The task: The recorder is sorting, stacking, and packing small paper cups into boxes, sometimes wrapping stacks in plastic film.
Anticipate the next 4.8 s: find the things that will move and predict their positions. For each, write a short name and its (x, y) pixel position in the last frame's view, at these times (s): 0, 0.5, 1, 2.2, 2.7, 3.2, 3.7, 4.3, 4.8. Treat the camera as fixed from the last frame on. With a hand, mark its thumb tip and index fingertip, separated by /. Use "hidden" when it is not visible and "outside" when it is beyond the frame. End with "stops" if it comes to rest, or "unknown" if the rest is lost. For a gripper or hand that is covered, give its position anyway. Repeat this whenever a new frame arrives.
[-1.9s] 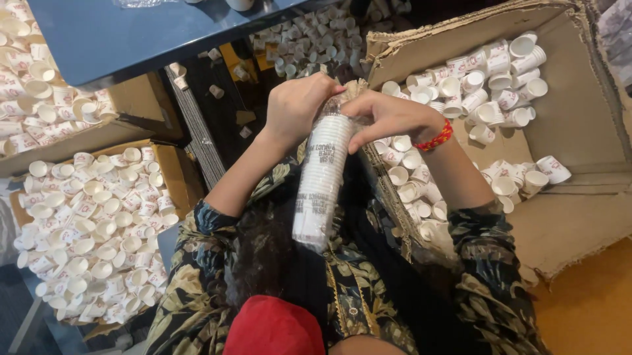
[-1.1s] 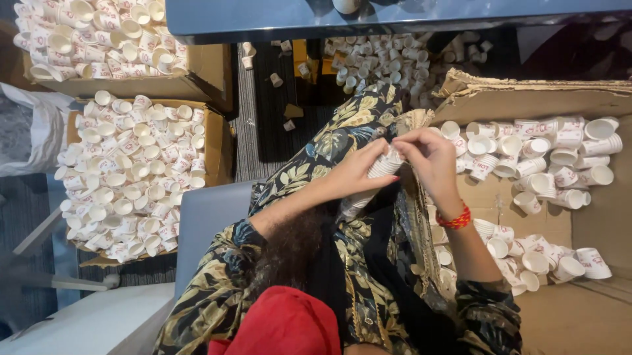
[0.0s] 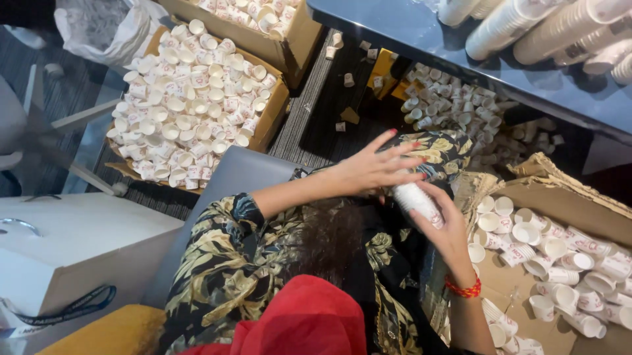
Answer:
stack of white paper cups: hidden hidden hidden (548, 254) (545, 221) (575, 207) (536, 207) (528, 214) (528, 217)
right hand: (414, 212)/(424, 182) (455, 175)/(456, 156) (466, 86)/(474, 54) (531, 246)/(554, 250) (541, 224)/(550, 219) (564, 209)/(584, 205) (527, 210)/(544, 197) (540, 215)/(542, 192) (531, 218)/(535, 213)

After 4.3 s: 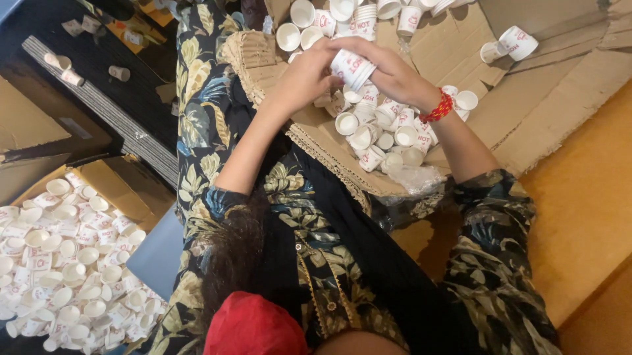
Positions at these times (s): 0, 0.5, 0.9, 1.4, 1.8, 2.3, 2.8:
stack of white paper cups: (353, 68) (360, 66) (343, 72) (340, 77) (341, 72) (361, 63) (344, 69)
left hand: (339, 79)/(343, 40) (347, 93)/(375, 40) (324, 77)/(341, 55) (321, 88)/(344, 58) (316, 81)/(333, 53) (338, 92)/(356, 37) (328, 93)/(347, 39)
right hand: (358, 62)/(335, 43) (368, 59)/(366, 51) (371, 94)/(372, 71) (369, 102)/(367, 70) unknown

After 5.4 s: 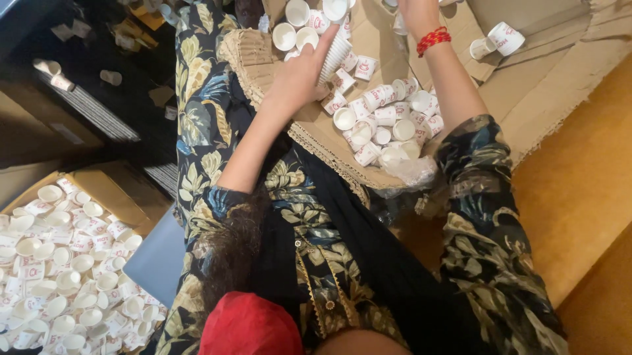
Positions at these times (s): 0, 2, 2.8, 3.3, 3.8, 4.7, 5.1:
stack of white paper cups: (335, 51) (342, 71) (355, 39) (350, 41) (331, 33) outside outside
left hand: (320, 90)/(335, 26) (348, 89)/(346, 54) (343, 77)/(358, 2) (341, 81)/(353, 10) (332, 71)/outside (340, 19)/outside (315, 9)/outside
right hand: outside/(398, 3) (548, 162)/(552, 152) (409, 171)/(410, 159) unknown

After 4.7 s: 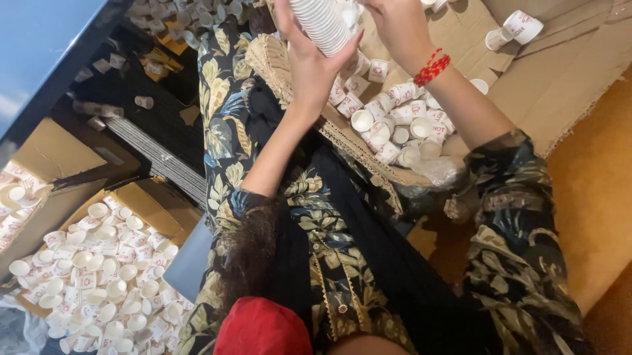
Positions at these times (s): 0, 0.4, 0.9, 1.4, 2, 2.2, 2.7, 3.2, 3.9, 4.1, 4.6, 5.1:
stack of white paper cups: (324, 22) (290, 26) (298, 30) (302, 36) (340, 50) (340, 54) (353, 63) (400, 39) (423, 97) (404, 109) outside (360, 58)
clear plastic sleeve: hidden (345, 88) (357, 71) (374, 81) (419, 95) (417, 92) (390, 112) (428, 24) (437, 95) (418, 109) outside (362, 54)
left hand: (362, 43)/outside (338, 38)/(247, 38) (337, 41)/(245, 22) (318, 28)/(234, 5) (324, 41)/(293, 17) (337, 58)/(303, 26) (330, 61)/(321, 63) (324, 54)/(319, 57) (334, 56)/(324, 44) (339, 56)/(330, 51) (319, 52)/(315, 36) (377, 72)/(359, 35)

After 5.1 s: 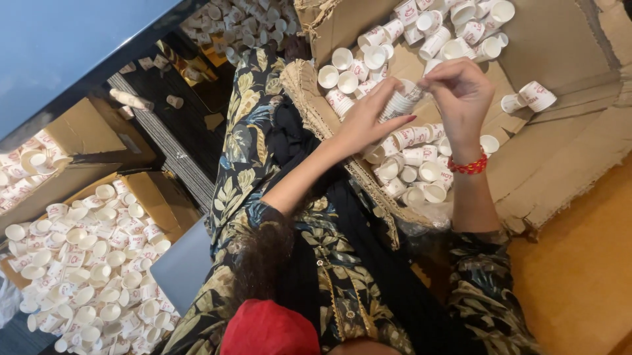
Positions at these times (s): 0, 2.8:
right hand: (422, 82)/(429, 79) (419, 83)/(427, 61)

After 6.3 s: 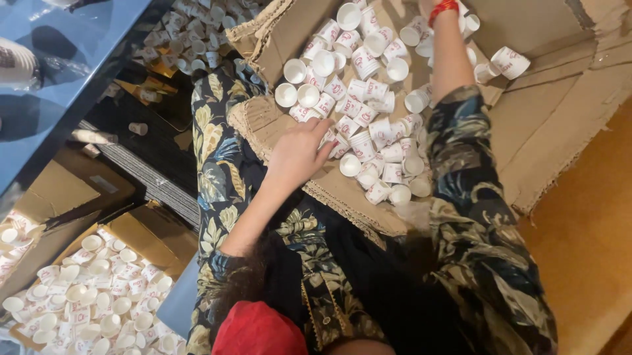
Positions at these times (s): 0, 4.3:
small white paper cups with red print: (331, 143) (311, 106)
left hand: (332, 144)/(329, 122) (321, 117)/(309, 89)

